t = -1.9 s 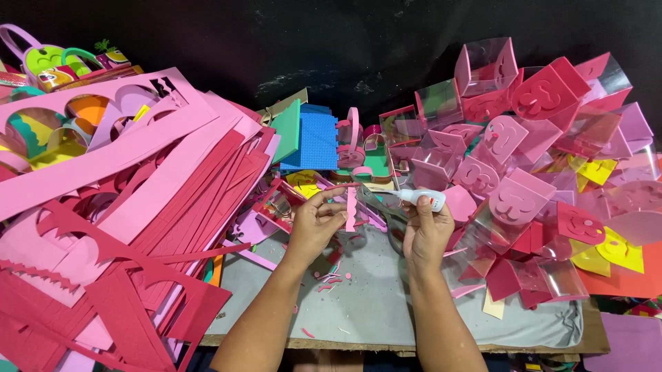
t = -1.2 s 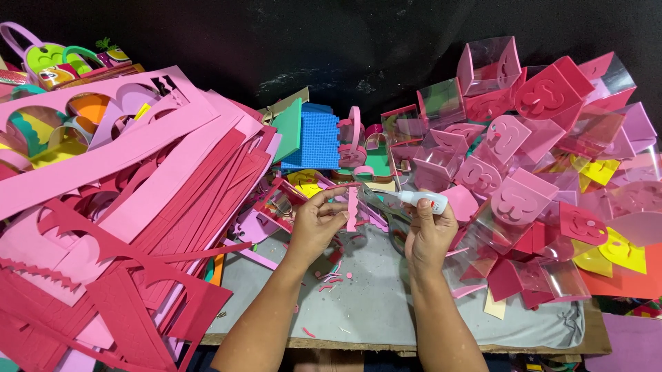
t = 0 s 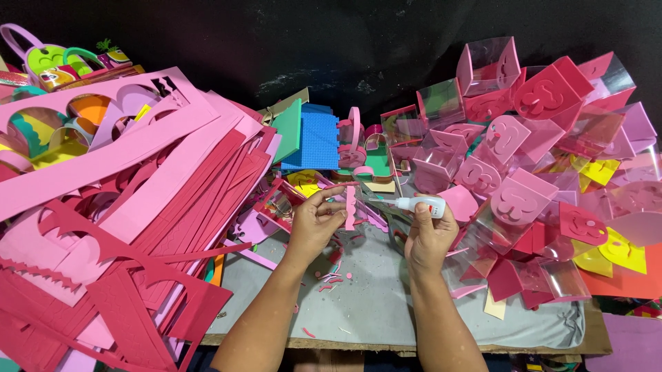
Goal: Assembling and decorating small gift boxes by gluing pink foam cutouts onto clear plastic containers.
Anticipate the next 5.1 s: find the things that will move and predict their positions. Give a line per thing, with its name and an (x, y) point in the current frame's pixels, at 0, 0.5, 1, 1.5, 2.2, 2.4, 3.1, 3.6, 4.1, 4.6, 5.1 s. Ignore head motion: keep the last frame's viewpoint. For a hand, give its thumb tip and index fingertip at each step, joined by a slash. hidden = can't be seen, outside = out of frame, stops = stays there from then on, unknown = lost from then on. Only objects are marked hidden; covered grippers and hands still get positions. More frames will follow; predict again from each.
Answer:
small white glue bottle: (421, 206) (418, 208) (417, 211) (418, 212) (418, 213) (415, 214) (394, 199) (359, 210) (352, 234) stops
clear plastic box with pink foam sides: (341, 207) (340, 207) (340, 205) (340, 205) (339, 205) (339, 204) (331, 194) (331, 193) (350, 201) (355, 213) (356, 218)
left hand: (345, 214)/(340, 186) (346, 214)/(341, 186) (344, 213)/(339, 184) (344, 213)/(339, 185) (343, 214)/(338, 186) (344, 213)/(338, 186) (331, 203)/(322, 178) (331, 204)/(321, 178) (345, 213)/(338, 185) (355, 222)/(353, 193) (356, 226)/(356, 198)
right hand: (420, 203)/(424, 199) (418, 206)/(423, 203) (416, 208)/(420, 203) (418, 208)/(421, 204) (417, 209)/(420, 206) (414, 209)/(417, 207) (387, 201)/(401, 203) (352, 218)/(363, 215) (375, 207)/(375, 207) (368, 212)/(366, 207) (367, 215)/(366, 210)

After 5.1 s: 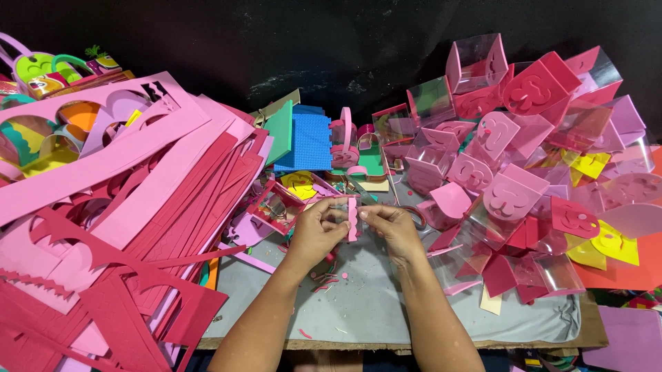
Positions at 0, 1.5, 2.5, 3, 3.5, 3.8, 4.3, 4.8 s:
clear plastic box with pink foam sides: (350, 218) (351, 215) (359, 235) stops
left hand: (350, 226)/(349, 199) (324, 201)/(345, 193) (350, 262)/(365, 221) stops
right hand: (360, 215)/(360, 210) (394, 207)/(395, 205) (378, 217)/(378, 217) stops

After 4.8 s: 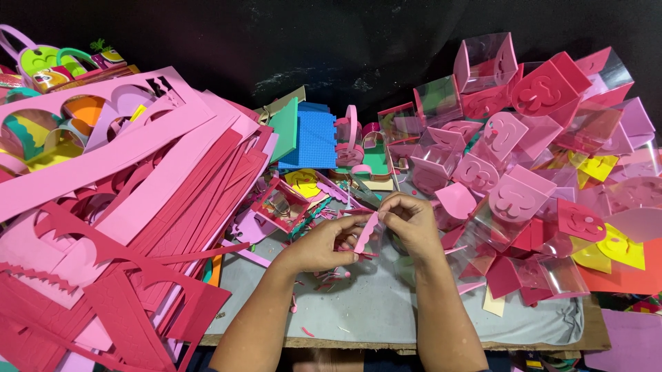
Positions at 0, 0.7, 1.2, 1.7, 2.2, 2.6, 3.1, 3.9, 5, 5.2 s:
clear plastic box with pink foam sides: (363, 235) (364, 234) (367, 236) (367, 234) (371, 233) (366, 222) (367, 220) (368, 217) (355, 209) (348, 210)
left hand: (357, 260)/(371, 221) (365, 241)/(375, 219) (359, 239)/(374, 223) (357, 239)/(370, 221) (360, 237)/(371, 216) (351, 225)/(361, 207) (354, 230)/(363, 201) (357, 240)/(364, 202) (348, 209)/(347, 198) (345, 204)/(343, 209)
right hand: (377, 215)/(379, 214) (373, 216)/(376, 215) (374, 216)/(374, 214) (370, 214)/(370, 211) (364, 216)/(363, 206) (354, 238)/(351, 213) (351, 245)/(349, 212) (353, 242)/(352, 215) (346, 229)/(360, 187) (342, 231)/(354, 193)

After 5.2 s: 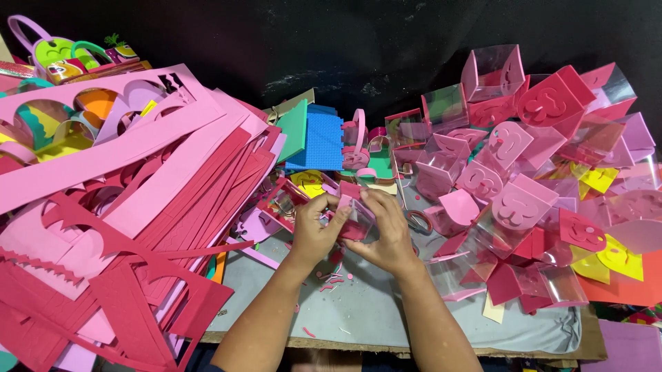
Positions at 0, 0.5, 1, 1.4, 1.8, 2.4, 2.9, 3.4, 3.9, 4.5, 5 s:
clear plastic box with pink foam sides: (354, 213) (350, 208) (363, 200) (364, 200) (363, 200) (358, 191) (376, 192) (357, 196) (361, 198) (349, 193) (368, 197)
left hand: (351, 206)/(349, 211) (339, 201)/(340, 207) (361, 223)/(336, 174) (357, 229)/(343, 192) (360, 227)/(353, 209) (353, 216)/(350, 208) (362, 222)/(345, 183) (362, 222)/(330, 180) (358, 214)/(329, 185) (348, 208)/(323, 181) (361, 223)/(339, 184)
right hand: (346, 233)/(360, 196) (344, 228)/(355, 201) (350, 219)/(393, 194) (389, 210)/(389, 194) (389, 207)/(398, 189) (387, 201)/(391, 193) (390, 203)/(401, 200) (381, 204)/(390, 201) (369, 209)/(392, 197) (368, 211)/(377, 198) (376, 205)/(385, 199)

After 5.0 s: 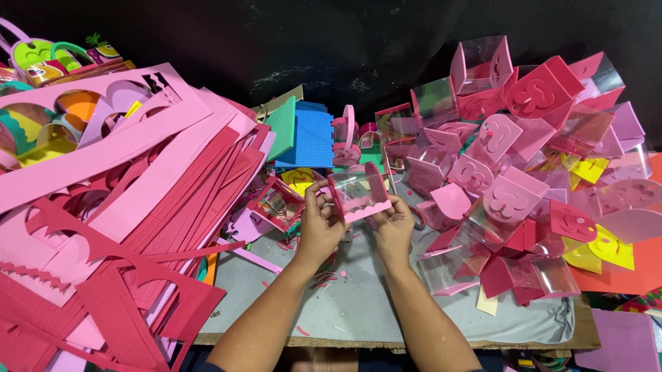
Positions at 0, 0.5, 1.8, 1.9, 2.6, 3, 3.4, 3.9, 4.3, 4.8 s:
clear plastic box with pink foam sides: (359, 193) (339, 184) (352, 194) (347, 190) (349, 196) (358, 208) (352, 211) (367, 209) (366, 211) (340, 202)
left hand: (353, 219)/(330, 181) (327, 201)/(312, 177) (363, 227)/(336, 173) (357, 219)/(328, 170) (349, 211)/(330, 178) (350, 228)/(342, 179) (354, 223)/(339, 181) (367, 236)/(346, 180) (369, 233)/(351, 180) (324, 200)/(338, 190)
right hand: (367, 202)/(377, 195) (359, 208)/(367, 197) (370, 203)/(378, 191) (371, 203)/(379, 190) (373, 205)/(379, 195) (386, 202)/(387, 195) (379, 209)/(377, 199) (388, 200)/(383, 203) (385, 197)/(378, 203) (371, 208)/(360, 189)

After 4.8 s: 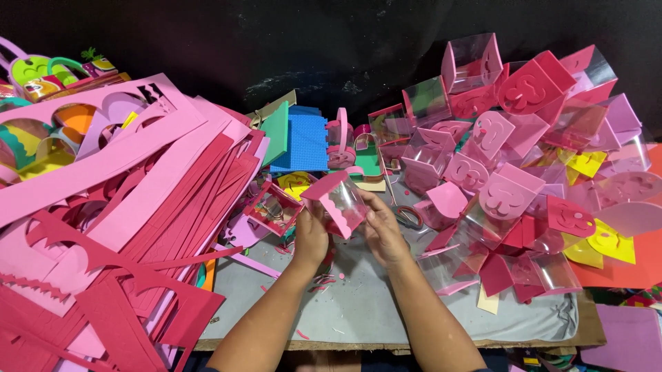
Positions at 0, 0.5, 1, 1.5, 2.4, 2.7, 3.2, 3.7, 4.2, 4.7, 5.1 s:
clear plastic box with pink foam sides: (336, 204) (363, 186) (345, 188) (297, 170) (310, 178) (339, 194) (347, 198) (349, 197) (346, 198) (346, 208) (337, 201)
long lilac scalloped foam strip: hidden hidden hidden (347, 204) (395, 167) (418, 190) (410, 201) (407, 198) (405, 200) (382, 206) (342, 190)
left hand: (320, 202)/(334, 192) (330, 206)/(316, 175) (333, 206)/(319, 171) (281, 188)/(258, 160) (305, 194)/(285, 169) (332, 206)/(319, 177) (336, 209)/(331, 179) (345, 216)/(332, 182) (349, 222)/(330, 184) (332, 220)/(326, 184) (310, 206)/(314, 178)
right hand: (367, 209)/(356, 190) (363, 212)/(397, 172) (355, 218)/(385, 180) (357, 218)/(360, 212) (382, 195)/(395, 193) (390, 198)/(396, 188) (370, 206)/(380, 197) (370, 205)/(379, 195) (366, 209)/(376, 198) (405, 203)/(414, 197) (369, 213)/(379, 211)

